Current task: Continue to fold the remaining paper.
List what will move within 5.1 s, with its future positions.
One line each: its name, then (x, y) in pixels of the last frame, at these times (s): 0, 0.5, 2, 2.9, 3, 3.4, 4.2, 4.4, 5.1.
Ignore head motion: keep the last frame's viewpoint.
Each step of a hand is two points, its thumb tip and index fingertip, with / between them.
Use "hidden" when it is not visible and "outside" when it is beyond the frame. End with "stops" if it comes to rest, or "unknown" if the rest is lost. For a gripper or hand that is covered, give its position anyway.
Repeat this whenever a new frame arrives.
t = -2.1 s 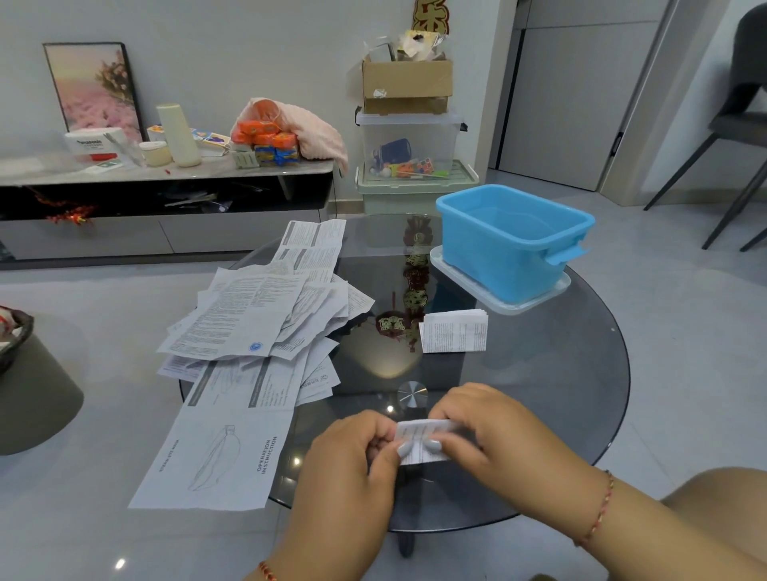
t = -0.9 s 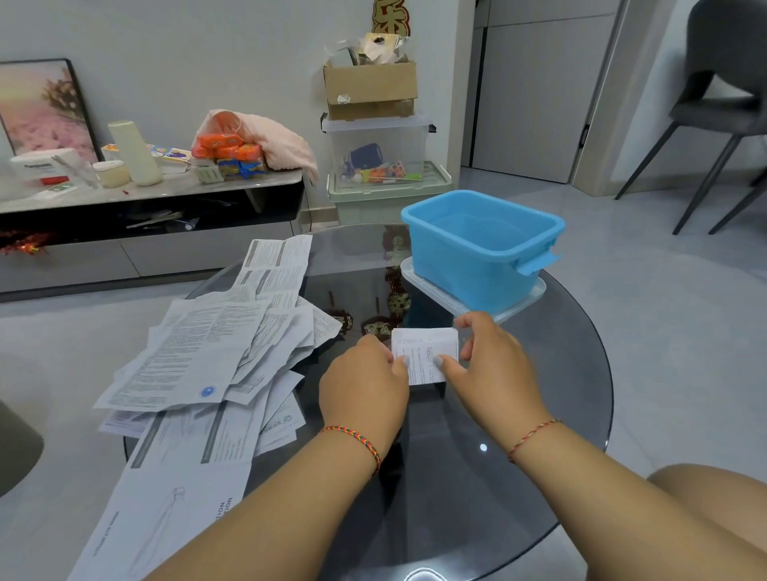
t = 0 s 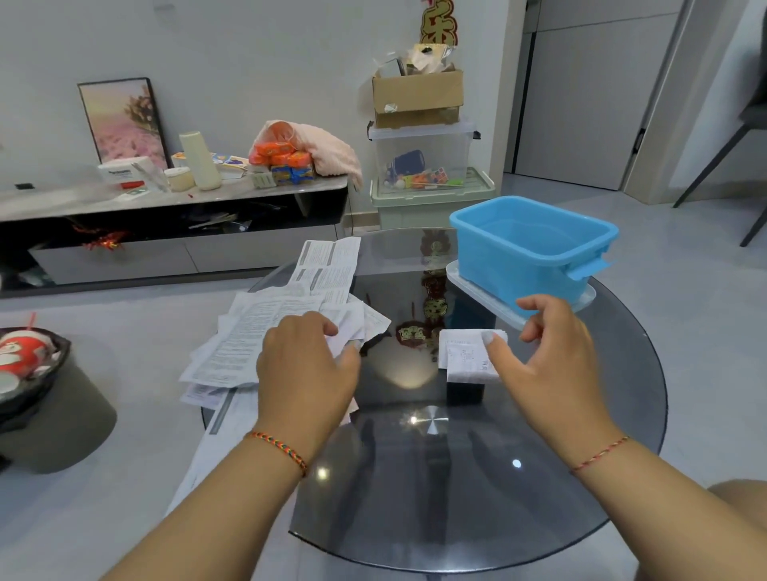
white printed leaflet with blue logo: (241, 341) (262, 327) (455, 438) (462, 485) (468, 494) (444, 485) (434, 473) stops
left hand: (351, 337)/(332, 326) (267, 365)/(267, 369) (401, 505)/(400, 448) outside/(467, 502) outside/(468, 521) (429, 541)/(442, 532) (431, 491)/(395, 444) (412, 510)/(431, 495) (434, 554)/(411, 552)
right hand: (488, 331)/(515, 304) (479, 354)/(499, 330) (500, 483)/(511, 476) (493, 449)/(500, 384) (486, 456)/(493, 417) outside/(458, 507) (445, 466)/(452, 411) (444, 463)/(445, 414) (463, 492)/(451, 417)

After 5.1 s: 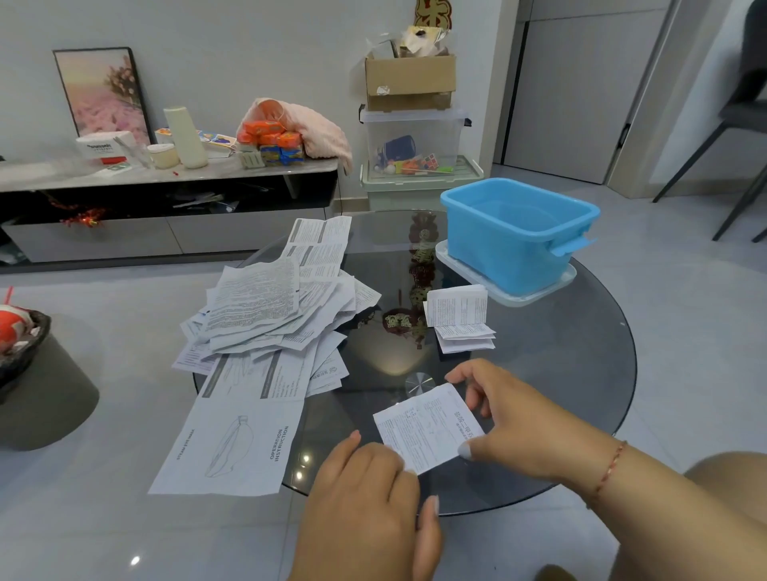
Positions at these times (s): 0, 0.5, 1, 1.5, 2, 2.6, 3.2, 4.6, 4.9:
white printed leaflet with blue logo: (428, 429) (442, 434) (434, 452) (428, 438) (424, 439) (426, 440) (412, 432) (423, 402) (418, 387)
left hand: (422, 500)/(401, 500) (414, 499)/(397, 479) (442, 509)/(421, 472) (410, 459)/(402, 481) (411, 462)/(394, 471) (415, 481)/(413, 467) (404, 437)/(392, 439) (398, 399)/(396, 425) (391, 387)/(398, 420)
right hand: (450, 447)/(440, 380) (465, 426)/(425, 383) (459, 531)/(430, 453) (436, 431)/(451, 436) (421, 420)/(453, 423) (430, 460)/(424, 435) (423, 431)/(435, 436) (405, 433)/(414, 375) (427, 410)/(440, 356)

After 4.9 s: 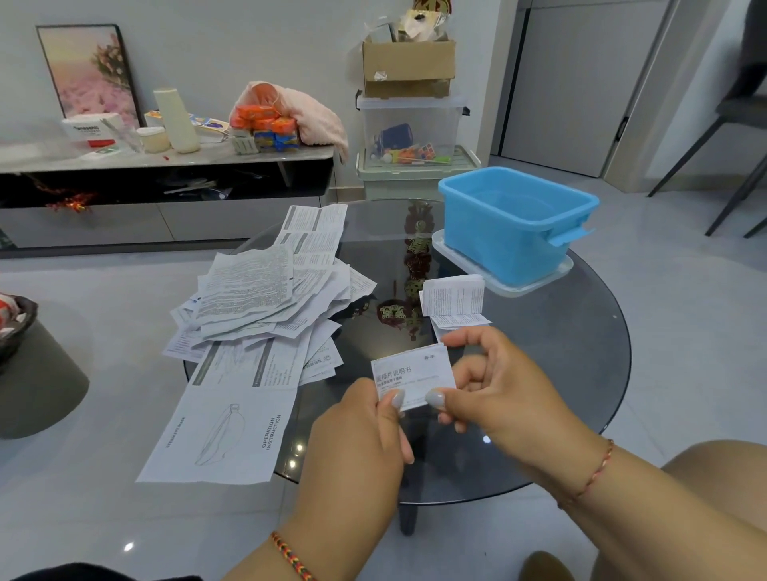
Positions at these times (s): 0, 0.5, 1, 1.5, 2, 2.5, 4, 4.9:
white printed leaflet with blue logo: (413, 376) (462, 305) (463, 322) stops
white leaflet with dense text: (244, 283) (244, 283) (244, 283) (246, 270) (274, 260) (397, 340) (427, 392) (443, 413)
left hand: (386, 375)/(393, 408) (412, 366)/(408, 408) (316, 322)/(311, 351) (285, 313)/(267, 287) (239, 275)/(258, 246) (397, 423)/(412, 433) (386, 404)/(346, 348) (464, 515)/(443, 454)
right hand: (422, 398)/(436, 345) (475, 313)/(491, 297) (477, 301)/(500, 306) (417, 353)/(430, 353) (419, 356)/(430, 356) (452, 410)/(445, 360) (462, 398)/(475, 326) (470, 386)/(484, 401)

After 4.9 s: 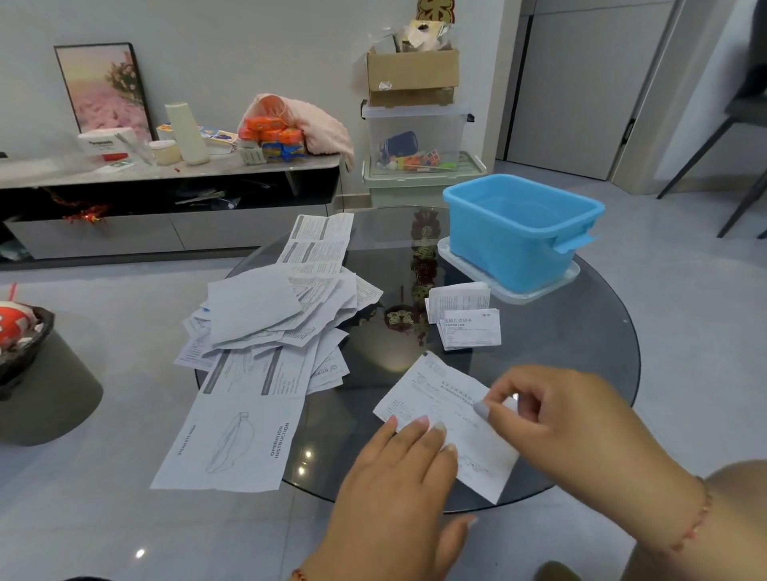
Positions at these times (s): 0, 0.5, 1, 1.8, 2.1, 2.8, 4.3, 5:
white leaflet with dense text: (449, 422) (435, 422) (445, 421) (442, 419) (434, 416) (439, 413) (427, 433) (424, 433)
left hand: (472, 525)/(450, 463) (419, 473)/(435, 461) (421, 445)/(404, 465) (398, 441)/(421, 441) (406, 469)/(422, 469) (388, 470)/(390, 485) (410, 441)/(393, 472) (408, 451)/(406, 460)
right hand: (475, 395)/(490, 410) (459, 456)/(436, 435) (466, 428)/(492, 434) (457, 422)/(470, 370) (429, 440)/(454, 433) (527, 419)/(494, 407) (432, 424)/(480, 436) (427, 413)/(457, 393)

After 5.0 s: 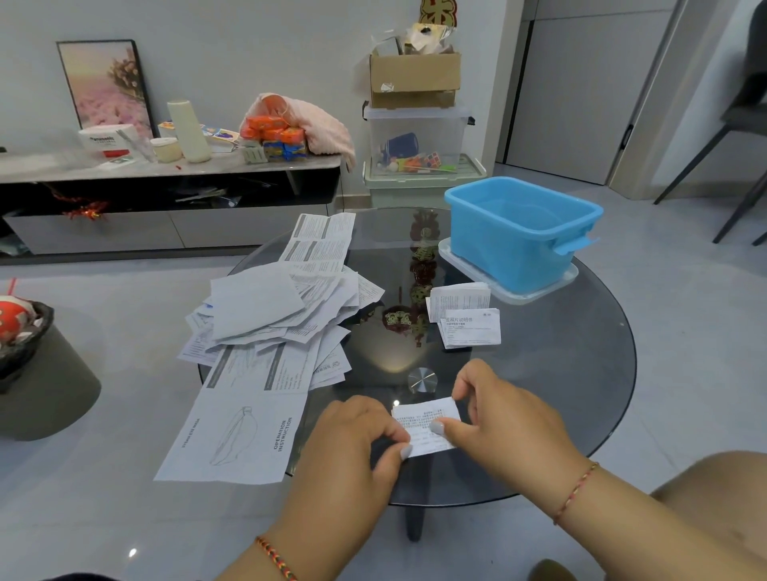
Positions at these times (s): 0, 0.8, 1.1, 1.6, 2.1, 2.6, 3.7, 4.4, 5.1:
white leaflet with dense text: (425, 428) (427, 426) (431, 427) (424, 427) (437, 389) (470, 335) (471, 335) (462, 334) (477, 341)
white leaflet with green stripe: (255, 301) (255, 301) (255, 301) (255, 301) (255, 301) (255, 301) (255, 301) (253, 286) (419, 417)
left hand: (409, 446)/(407, 454) (416, 444)/(414, 445) (418, 442)/(413, 437) (418, 437)/(418, 390) (411, 409)/(403, 380) (404, 409)/(401, 389) (298, 329)/(285, 310) (242, 315)/(261, 321) (414, 475)/(430, 439)
right hand: (428, 409)/(458, 390) (439, 434)/(449, 380) (474, 433)/(458, 392) (406, 437)/(414, 402) (444, 382)/(446, 365) (482, 329)/(489, 317) (475, 325)/(506, 298) (461, 324)/(476, 305) (460, 441)/(454, 448)

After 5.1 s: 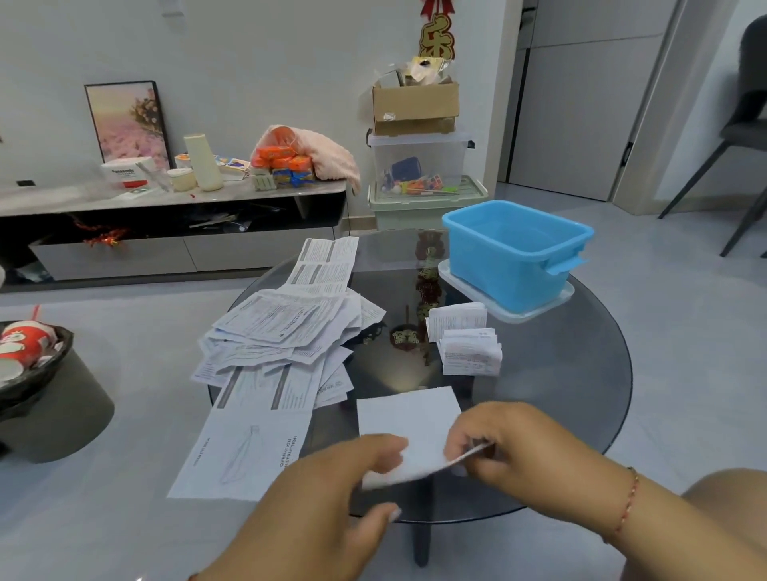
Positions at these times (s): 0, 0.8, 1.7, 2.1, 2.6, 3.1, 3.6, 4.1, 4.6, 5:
white leaflet with green stripe: (413, 434) (420, 441) (408, 460) (409, 443) (405, 446) (407, 454) (426, 481) (414, 463) stops
left hand: (409, 491)/(423, 454) (421, 496)/(419, 458) (385, 509)/(393, 491) (393, 445)/(370, 474) (384, 441)/(371, 446) (412, 516)/(410, 480) (412, 524)/(409, 502) (404, 479)/(388, 504) (406, 489)/(393, 504) (399, 477)/(391, 482)
right hand: (457, 458)/(450, 465) (442, 437)/(439, 406) (433, 495)/(424, 460) (425, 452)/(442, 422) (419, 439)/(401, 419) (422, 431)/(396, 419) (435, 550)/(412, 479) (414, 471)/(460, 478) (411, 457)/(444, 469) (410, 453)/(442, 450)

